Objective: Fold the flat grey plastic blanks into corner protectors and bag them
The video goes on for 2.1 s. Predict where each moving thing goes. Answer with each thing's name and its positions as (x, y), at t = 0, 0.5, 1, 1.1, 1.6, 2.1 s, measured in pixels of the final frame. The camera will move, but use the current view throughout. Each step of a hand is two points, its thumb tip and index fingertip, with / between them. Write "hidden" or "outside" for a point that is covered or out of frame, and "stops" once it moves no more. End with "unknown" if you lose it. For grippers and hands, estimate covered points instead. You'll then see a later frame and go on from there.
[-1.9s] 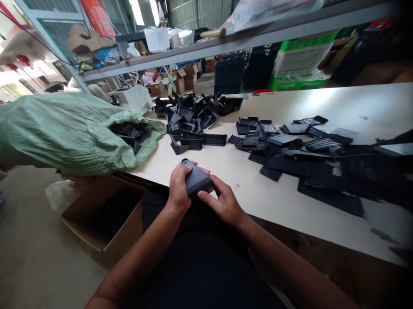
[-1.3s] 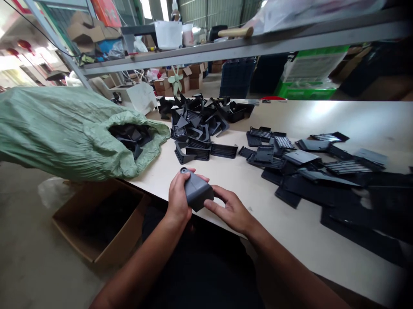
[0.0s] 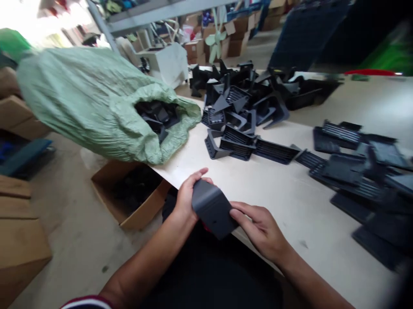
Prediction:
dark grey plastic corner protector: (214, 209) (180, 218) hidden hidden hidden hidden
left hand: (202, 173)/(205, 171) (156, 207)/(158, 222) (155, 189)/(161, 189) (160, 187)/(167, 189) (197, 154)/(197, 158) (209, 144)/(207, 133)
right hand: (231, 211)/(221, 205) (199, 200)/(200, 203) (210, 187)/(207, 191) (209, 185)/(207, 193) stops

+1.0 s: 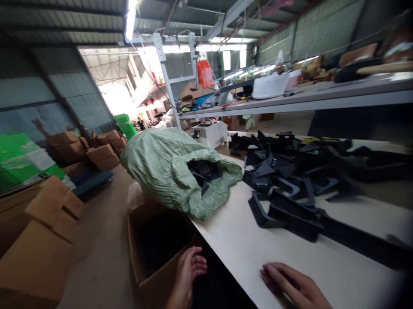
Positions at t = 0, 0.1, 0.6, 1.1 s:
left hand: (195, 248)/(199, 250) (203, 247)/(207, 252) (246, 220)/(244, 223) (257, 209)/(253, 196)

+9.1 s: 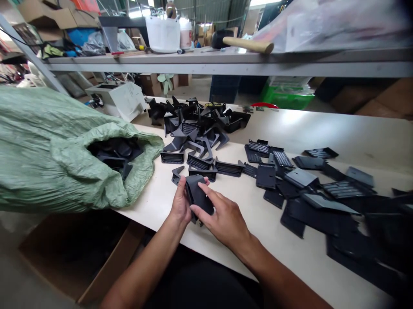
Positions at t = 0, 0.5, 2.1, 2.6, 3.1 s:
left hand: (182, 174)/(204, 178) (188, 174)/(203, 175) (193, 165)/(193, 171) (194, 161)/(196, 166) (201, 160)/(197, 167)
right hand: (195, 205)/(199, 183) (197, 191)/(200, 178) unknown

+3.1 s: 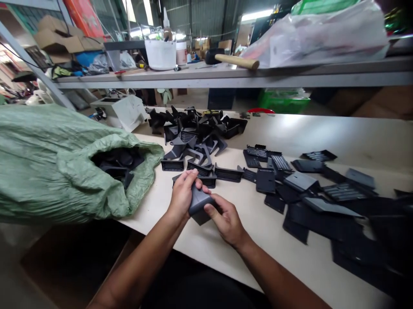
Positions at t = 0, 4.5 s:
left hand: (198, 170)/(195, 176) (202, 179)/(201, 182)

